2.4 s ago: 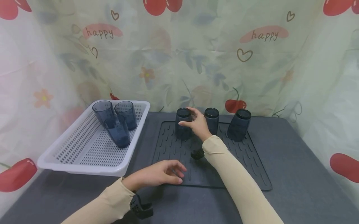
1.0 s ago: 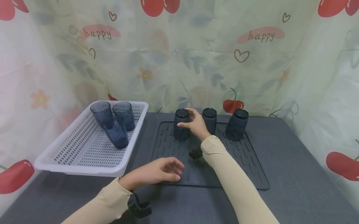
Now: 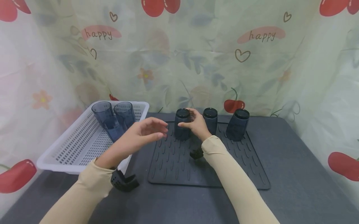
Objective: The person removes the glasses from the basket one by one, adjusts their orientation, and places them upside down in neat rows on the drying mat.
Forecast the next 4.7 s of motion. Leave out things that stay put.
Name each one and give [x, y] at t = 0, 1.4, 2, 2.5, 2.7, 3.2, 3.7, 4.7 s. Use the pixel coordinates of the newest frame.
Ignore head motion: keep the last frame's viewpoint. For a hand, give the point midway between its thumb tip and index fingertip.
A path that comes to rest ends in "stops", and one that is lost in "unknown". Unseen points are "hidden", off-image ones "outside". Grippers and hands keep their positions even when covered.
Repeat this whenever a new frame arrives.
left hand: [166, 129] [111, 101] [118, 109] [120, 112] [120, 112] [121, 114] [122, 117] unknown

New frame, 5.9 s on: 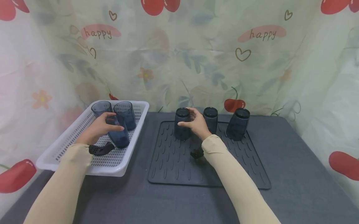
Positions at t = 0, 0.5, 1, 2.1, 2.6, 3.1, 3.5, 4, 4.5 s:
dark blue translucent glass: [118, 132] [118, 133] [118, 132] [110, 127] [106, 120] [113, 117] [127, 120] [153, 132] [165, 139]
right hand: [183, 115] [182, 115] [183, 113] [188, 108] [193, 109] [198, 110] [197, 115] [194, 128] [190, 139]

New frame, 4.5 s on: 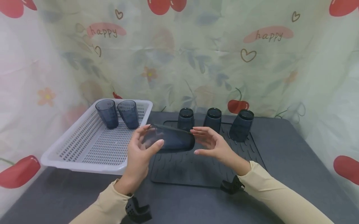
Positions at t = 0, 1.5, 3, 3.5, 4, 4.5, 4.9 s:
dark blue translucent glass: [169, 139] [184, 145] [192, 148] [194, 146] [195, 145] [201, 144] [204, 145]
left hand: [157, 133] [172, 138] [179, 149] [183, 151] [185, 152] [181, 148] [178, 155]
right hand: [194, 139] [194, 144] [204, 140] [204, 135] [204, 131] [207, 131] [209, 132]

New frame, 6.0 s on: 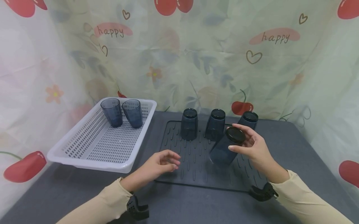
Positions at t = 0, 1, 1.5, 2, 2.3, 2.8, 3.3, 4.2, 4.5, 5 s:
dark blue translucent glass: [227, 147] [245, 151] [251, 153] stops
left hand: [178, 160] [177, 160] [176, 159] [176, 159] [176, 159] [176, 160] [176, 158] [152, 112] [138, 93] [122, 90]
right hand: [229, 135] [245, 136] [249, 140] [249, 142] stops

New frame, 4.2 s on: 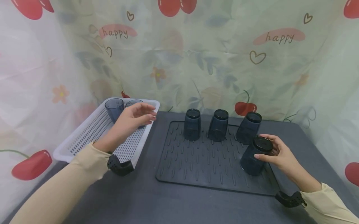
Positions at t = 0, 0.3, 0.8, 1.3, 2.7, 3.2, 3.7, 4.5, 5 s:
left hand: [155, 112] [142, 93] [126, 90] [117, 92] [113, 96] [115, 99] [116, 101] [116, 105] [116, 104]

